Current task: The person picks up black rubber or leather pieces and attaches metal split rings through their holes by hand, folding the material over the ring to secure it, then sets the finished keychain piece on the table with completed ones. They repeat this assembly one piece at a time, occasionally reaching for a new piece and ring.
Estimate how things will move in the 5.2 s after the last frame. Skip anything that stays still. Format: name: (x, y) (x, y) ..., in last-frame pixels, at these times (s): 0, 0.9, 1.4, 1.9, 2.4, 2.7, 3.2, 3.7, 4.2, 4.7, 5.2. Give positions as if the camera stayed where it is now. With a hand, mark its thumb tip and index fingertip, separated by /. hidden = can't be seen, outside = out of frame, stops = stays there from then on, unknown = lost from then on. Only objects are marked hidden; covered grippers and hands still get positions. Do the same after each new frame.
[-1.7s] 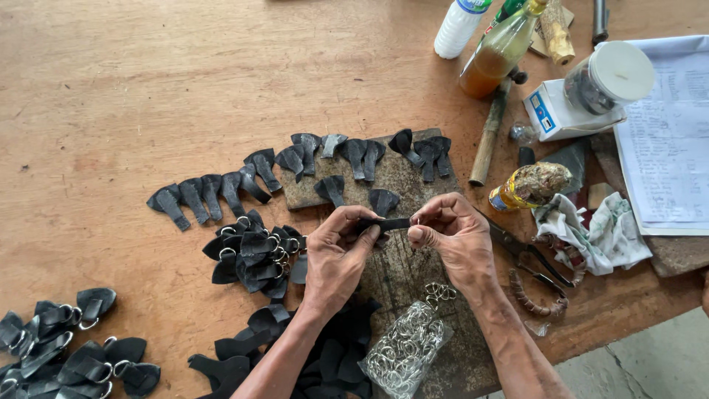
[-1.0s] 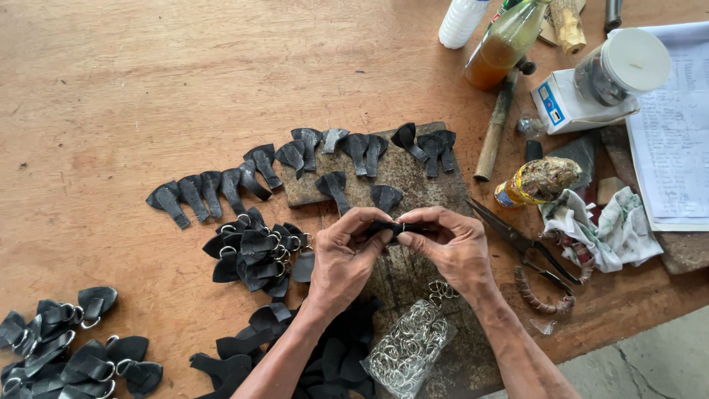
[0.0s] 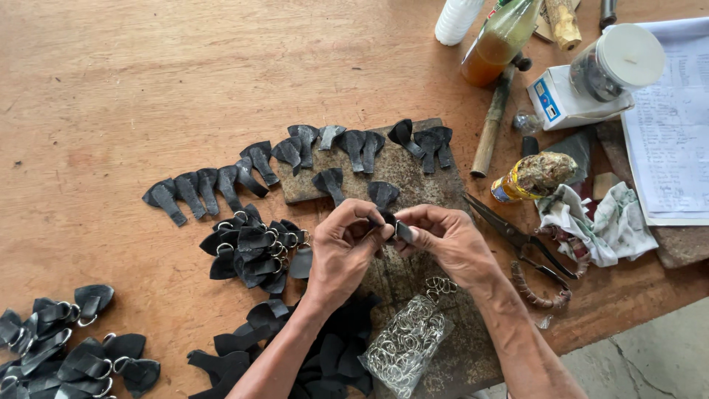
small metal ring: (395, 227) (402, 223) (403, 223) hidden hidden hidden hidden hidden (397, 221) (401, 222) (413, 227)
left hand: (391, 229)/(382, 220) (395, 229)/(391, 222) (384, 222)/(386, 199) (378, 222)/(382, 200) (353, 202)/(361, 192) (353, 202)/(362, 193) (353, 203)/(364, 195) (384, 225)/(382, 215) (385, 229)/(379, 226) (386, 230)/(389, 224) (395, 234)/(395, 220)
right hand: (409, 230)/(397, 216) (404, 232)/(398, 212) (404, 231)/(397, 217) (400, 231)/(393, 219) (405, 225)/(400, 212) (406, 223)/(402, 212) (407, 222)/(402, 212) (403, 224)/(398, 215) (395, 227)/(391, 218) (401, 230)/(412, 227) (409, 236)/(403, 216)

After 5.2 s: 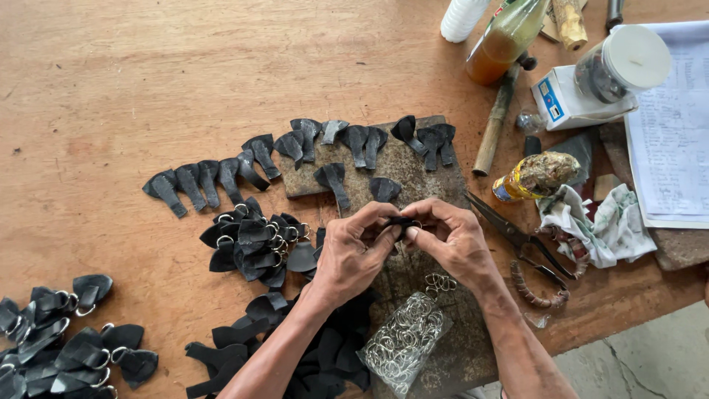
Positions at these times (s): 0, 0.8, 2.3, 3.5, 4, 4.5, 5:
black leather tab: (399, 224) (387, 236) (389, 223) (245, 224) (258, 219) hidden hidden
black leather tab: (331, 180) (331, 180) (331, 180) (331, 180) (331, 180) (331, 180) (349, 185)
small metal ring: (414, 224) hidden hidden hidden (272, 215) hidden hidden
left hand: (397, 230)/(396, 216) (383, 235)/(380, 238) (389, 231)/(388, 218) (253, 223)/(252, 203) (273, 256)/(276, 225) (326, 216)/(325, 184) (391, 211)/(376, 193)
right hand: (410, 233)/(404, 213) (399, 235)/(396, 229) (400, 230)/(399, 217) (347, 253)/(336, 239) (307, 271)/(302, 241) (413, 249)/(399, 235) (453, 279)/(451, 267)

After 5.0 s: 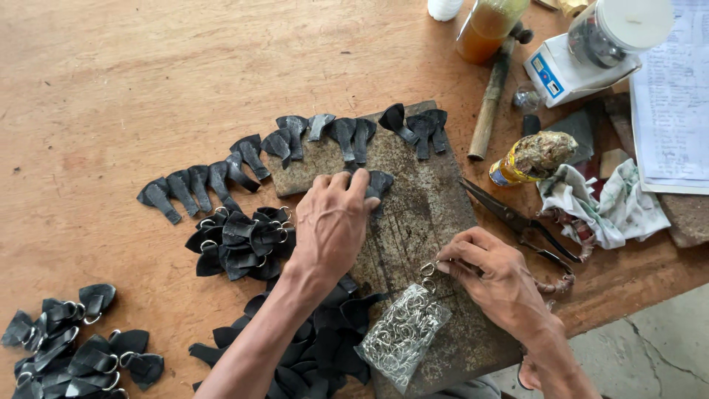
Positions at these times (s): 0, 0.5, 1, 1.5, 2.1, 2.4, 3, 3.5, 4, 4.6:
black leather tab: (337, 178) (356, 183) (376, 187) (364, 196) (363, 207) (364, 208) (365, 213) (367, 213) (370, 210) (373, 209)
small metal ring: (434, 264) (458, 248) (458, 231) (411, 198) (387, 203) (382, 210) (376, 214) (377, 216) (382, 209) (382, 211)
left hand: (375, 204)/(360, 186) (366, 199)/(364, 175) (383, 189)/(367, 186) (349, 197)/(345, 186) (357, 214)/(353, 193) (360, 213)/(356, 195) (365, 220)/(361, 199) (368, 224)/(364, 204) (377, 230)/(371, 210) (370, 220)/(366, 221)
right hand: (442, 270)/(441, 257) (462, 258)/(464, 252) (460, 236)/(457, 223) (406, 207)/(407, 190) (388, 218)/(390, 196) (382, 225)/(383, 201) (377, 228)/(376, 207) (383, 230)/(382, 199) (387, 221)/(389, 199) (387, 218)/(385, 213)

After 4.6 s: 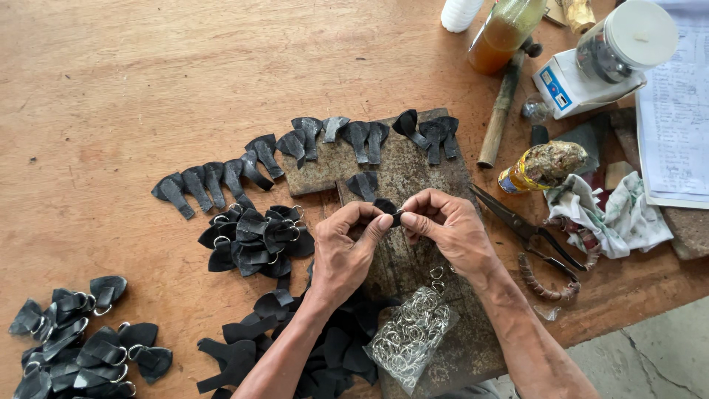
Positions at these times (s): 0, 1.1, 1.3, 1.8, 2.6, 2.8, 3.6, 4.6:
small metal ring: (400, 212) (405, 207) hidden hidden hidden hidden (414, 204) (409, 207)
left hand: (390, 219)/(385, 220) (375, 212)/(381, 203) (378, 219)/(375, 198) (359, 205)/(359, 189) (344, 196)/(355, 186) (344, 196)/(356, 187) (343, 195)/(357, 189) (383, 222)/(385, 206)

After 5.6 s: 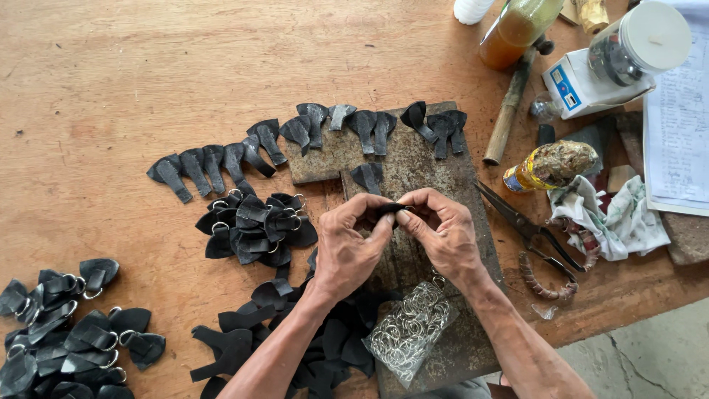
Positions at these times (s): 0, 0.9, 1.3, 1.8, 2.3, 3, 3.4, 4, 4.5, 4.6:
left hand: (390, 215)/(391, 204) (398, 216)/(396, 204) (397, 216)/(395, 200) (391, 212)/(393, 207) (385, 202)/(387, 191) (392, 216)/(394, 206) (386, 212)/(389, 205) (384, 208)/(392, 200) (392, 216)/(389, 208) (391, 214)/(388, 206)
right hand: (398, 216)/(398, 204) (413, 217)/(412, 218) (413, 219)/(406, 205) (403, 211)/(402, 204) (408, 202)/(399, 193) (404, 217)/(403, 207) (409, 211)/(401, 205) (410, 216)/(405, 198) (402, 217)/(401, 205) (402, 216)/(399, 204)

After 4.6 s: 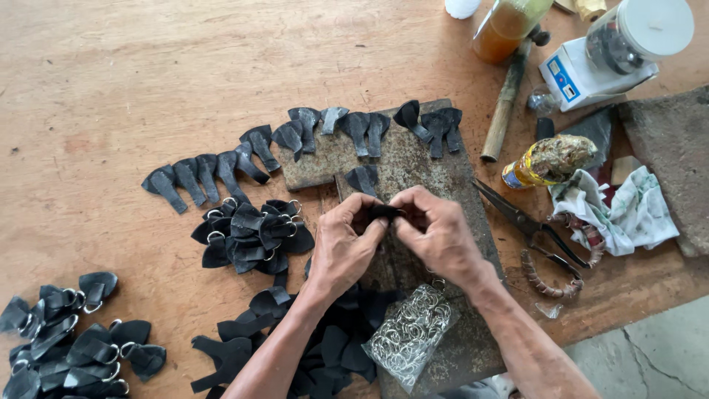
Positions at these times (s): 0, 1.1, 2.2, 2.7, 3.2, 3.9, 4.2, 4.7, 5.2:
black leather tab: (384, 212) (310, 215) hidden hidden hidden hidden hidden hidden hidden
black leather tab: (362, 178) (362, 178) (370, 195) (375, 208) (373, 206) (381, 210) (380, 210) (383, 212) (377, 204)
small metal ring: hidden (457, 272) (462, 272) (418, 205) (404, 202) (395, 207) stops
left hand: (385, 218)/(382, 209) (305, 215)/(312, 198) (364, 209)/(364, 182) (378, 220)/(374, 200) (373, 215)/(366, 198) (385, 222)/(383, 193) (382, 217)/(381, 192) (384, 218)/(379, 204) (383, 223)/(379, 215)
right hand: (397, 219)/(393, 207) (442, 232)/(434, 210) (469, 265)/(475, 252) (421, 205)/(429, 200) (410, 210)/(413, 196) (399, 220)/(398, 198) (394, 222)/(392, 202) (411, 214)/(405, 199) (400, 215)/(400, 200)

